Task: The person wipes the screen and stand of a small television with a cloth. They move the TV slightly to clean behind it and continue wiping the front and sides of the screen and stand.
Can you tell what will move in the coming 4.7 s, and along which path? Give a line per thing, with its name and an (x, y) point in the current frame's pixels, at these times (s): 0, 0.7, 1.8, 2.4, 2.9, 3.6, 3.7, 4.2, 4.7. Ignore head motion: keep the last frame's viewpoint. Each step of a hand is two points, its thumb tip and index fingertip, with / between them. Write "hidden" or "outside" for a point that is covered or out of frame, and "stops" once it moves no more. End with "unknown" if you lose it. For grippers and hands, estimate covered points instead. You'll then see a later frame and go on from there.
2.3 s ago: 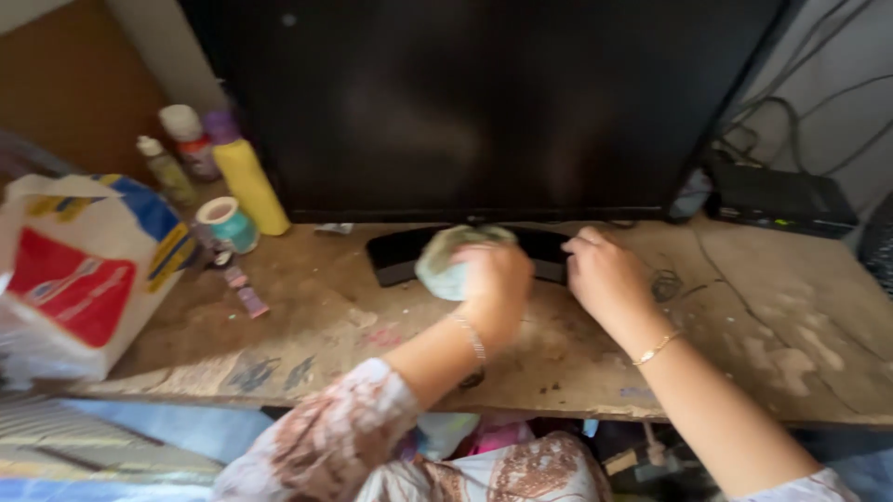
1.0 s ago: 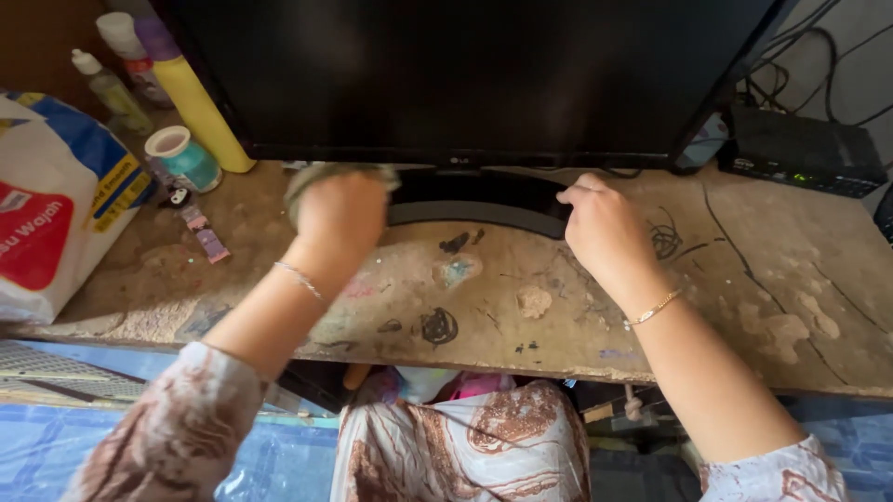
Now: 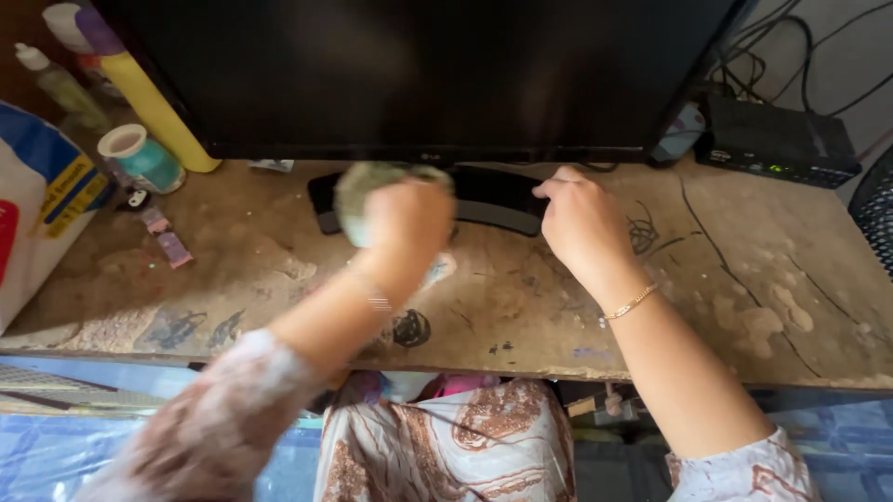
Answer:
light green cloth: (385, 198) (309, 177) (410, 191) (314, 178) (504, 187) (451, 194) (501, 194) (317, 210) (417, 201)
left hand: (421, 221)/(418, 221) (349, 192)/(335, 190) (455, 208)/(456, 216) (339, 196)/(340, 194) (523, 224)/(532, 199) (492, 209)/(486, 192) (535, 227)/(537, 214) (369, 214)/(352, 204) (452, 222)/(444, 226)
right hand: (559, 201)/(540, 198) (565, 198)/(554, 200) (564, 200)/(546, 179) (565, 192)/(555, 186) (570, 198)/(560, 194) (568, 193)/(558, 191) (569, 189)/(558, 185) (561, 177)/(551, 179) (544, 202)/(530, 203)

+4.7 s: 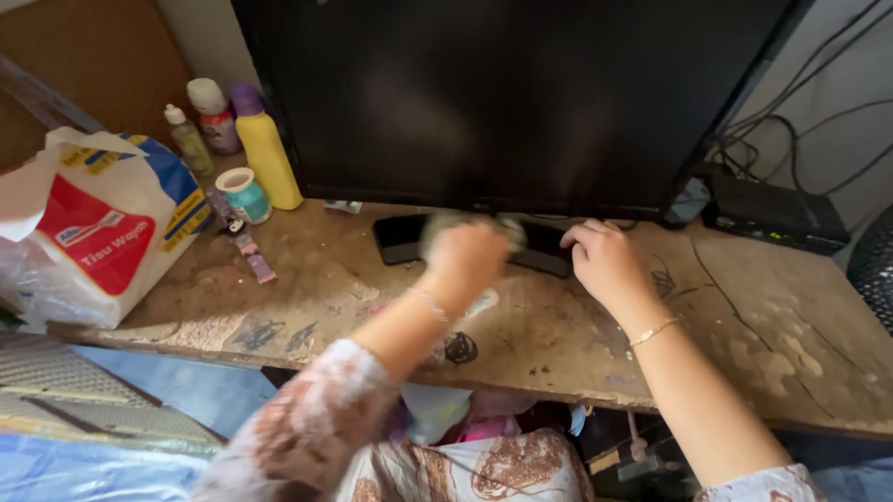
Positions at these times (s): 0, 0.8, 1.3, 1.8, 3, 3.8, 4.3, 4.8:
light green cloth: (467, 234) (617, 227) outside outside outside (454, 186) outside outside
left hand: (496, 254)/(488, 258) (478, 182)/(482, 160) (275, 101)/(272, 96) (243, 118)/(293, 114) (228, 129)/(297, 113) (215, 123)/(279, 109) (228, 110)/(281, 97) (238, 114)/(281, 104)
right hand: (580, 241)/(567, 242) (610, 201)/(656, 177) outside (258, 36)/(231, 4) (355, 2)/outside (454, 189)/(431, 171) (531, 5)/outside (650, 12)/outside

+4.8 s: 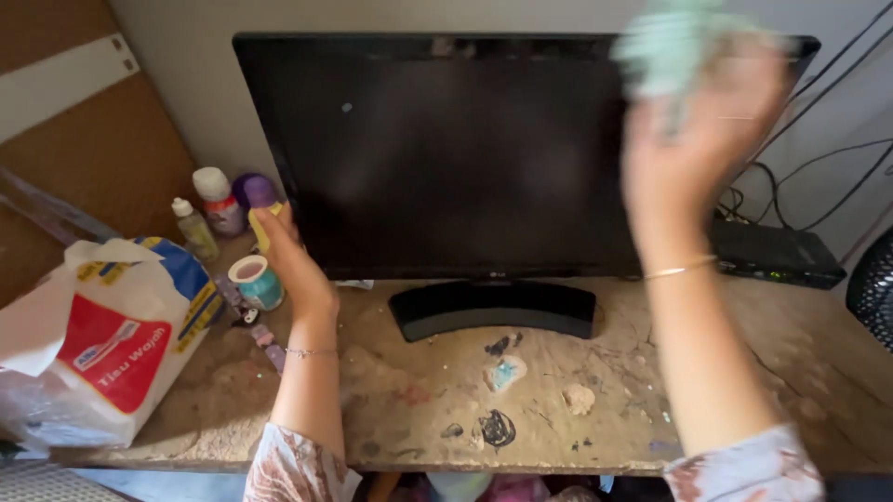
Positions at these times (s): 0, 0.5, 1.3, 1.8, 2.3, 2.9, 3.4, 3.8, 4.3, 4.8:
light green cloth: (684, 49) (374, 165) (725, 158) (707, 181) (477, 243) (532, 307) (537, 312) (548, 309) (558, 309) (466, 310)
left hand: (258, 213)/(295, 193) (267, 216)/(293, 202) (259, 223)/(278, 203) (259, 224)/(265, 203) (267, 216)/(293, 190) (257, 216)/(294, 190) (274, 215)/(267, 192) (448, 350)/(433, 300) (453, 364)/(431, 321) (432, 362)/(408, 315)
right hand: (668, 104)/(726, 40) (379, 191)/(347, 153) (710, 206)/(743, 161) (690, 228)/(717, 173) (471, 277)/(453, 264) (522, 328)/(523, 329) (562, 332)/(546, 324) (573, 333)/(568, 332) (572, 328)/(547, 315) (432, 326)/(427, 303)

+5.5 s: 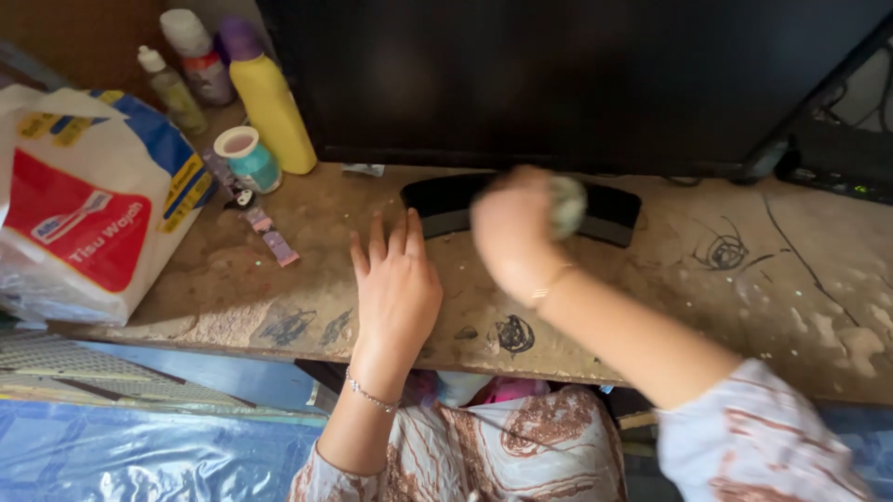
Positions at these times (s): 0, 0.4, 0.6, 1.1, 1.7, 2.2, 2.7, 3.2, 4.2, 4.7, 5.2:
light green cloth: (551, 206) (527, 204) (640, 214) (474, 199) (571, 213) (575, 207) (468, 213) (624, 218) (561, 224) (578, 208) (492, 218)
right hand: (502, 223)/(516, 221) (528, 226)/(501, 216) (625, 224)/(604, 191) (446, 226)/(430, 198) (518, 225)/(530, 233) (580, 225)/(553, 201) (436, 234)/(446, 230) (608, 231)/(615, 215) (511, 230)/(524, 230) (565, 227)/(549, 206) (448, 240)/(458, 236)

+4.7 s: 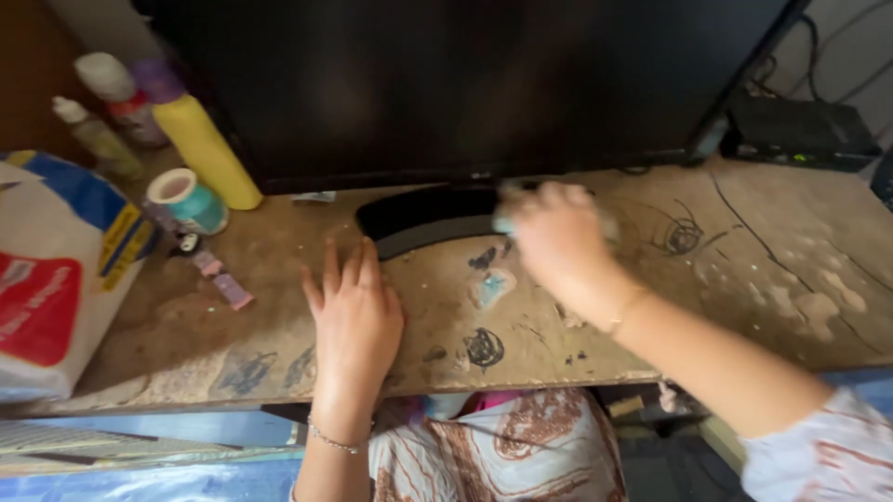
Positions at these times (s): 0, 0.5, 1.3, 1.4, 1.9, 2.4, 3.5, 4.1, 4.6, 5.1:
light green cloth: (544, 212) (463, 231) (518, 229) (463, 232) (588, 214) (435, 228) (598, 202) (540, 203) (515, 177) outside
left hand: (383, 285)/(363, 241) (397, 285)/(378, 242) (395, 279)/(374, 243) (395, 282)/(376, 243) (390, 277)/(369, 242) (393, 282)/(374, 243) (390, 274)/(373, 239) (387, 250)/(364, 219) (382, 232)/(358, 200) (362, 272)/(359, 224)
right hand: (534, 232)/(517, 213) (422, 257)/(432, 251) (469, 242)/(484, 236) (427, 255)/(438, 244) (576, 227)/(570, 204) (438, 260)/(411, 242) (593, 225)/(589, 211) (493, 207)/(497, 192) (473, 198)/(459, 158) outside

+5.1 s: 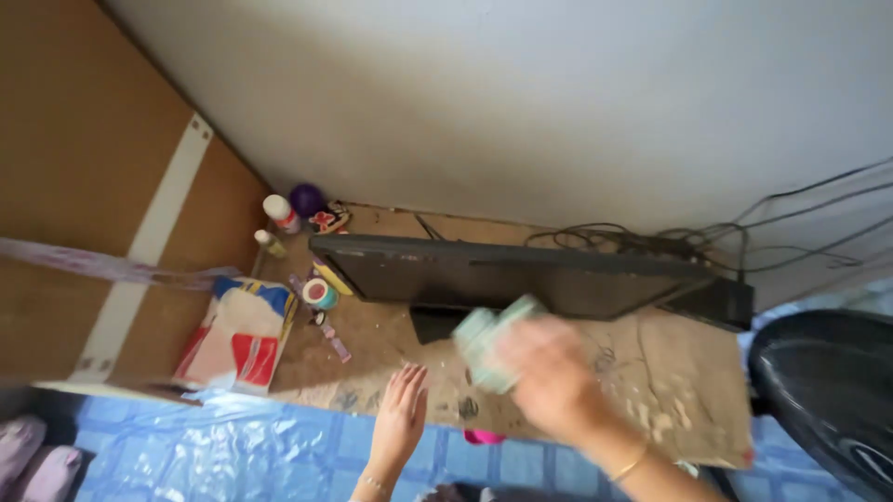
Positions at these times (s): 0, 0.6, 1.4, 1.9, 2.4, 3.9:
light green cloth: (495, 343) (554, 241) (720, 373) (387, 330) (698, 343) (421, 320)
left hand: (421, 395)/(422, 370) (366, 404)/(362, 372) (295, 339)/(307, 312) (298, 325)/(315, 306) (301, 325)/(319, 308) (304, 319)/(321, 301)
right hand: (521, 371)/(501, 351) (545, 276)/(538, 242) (718, 382)/(721, 358) (360, 342)/(361, 314) (699, 341)/(708, 337) (406, 347)/(406, 312)

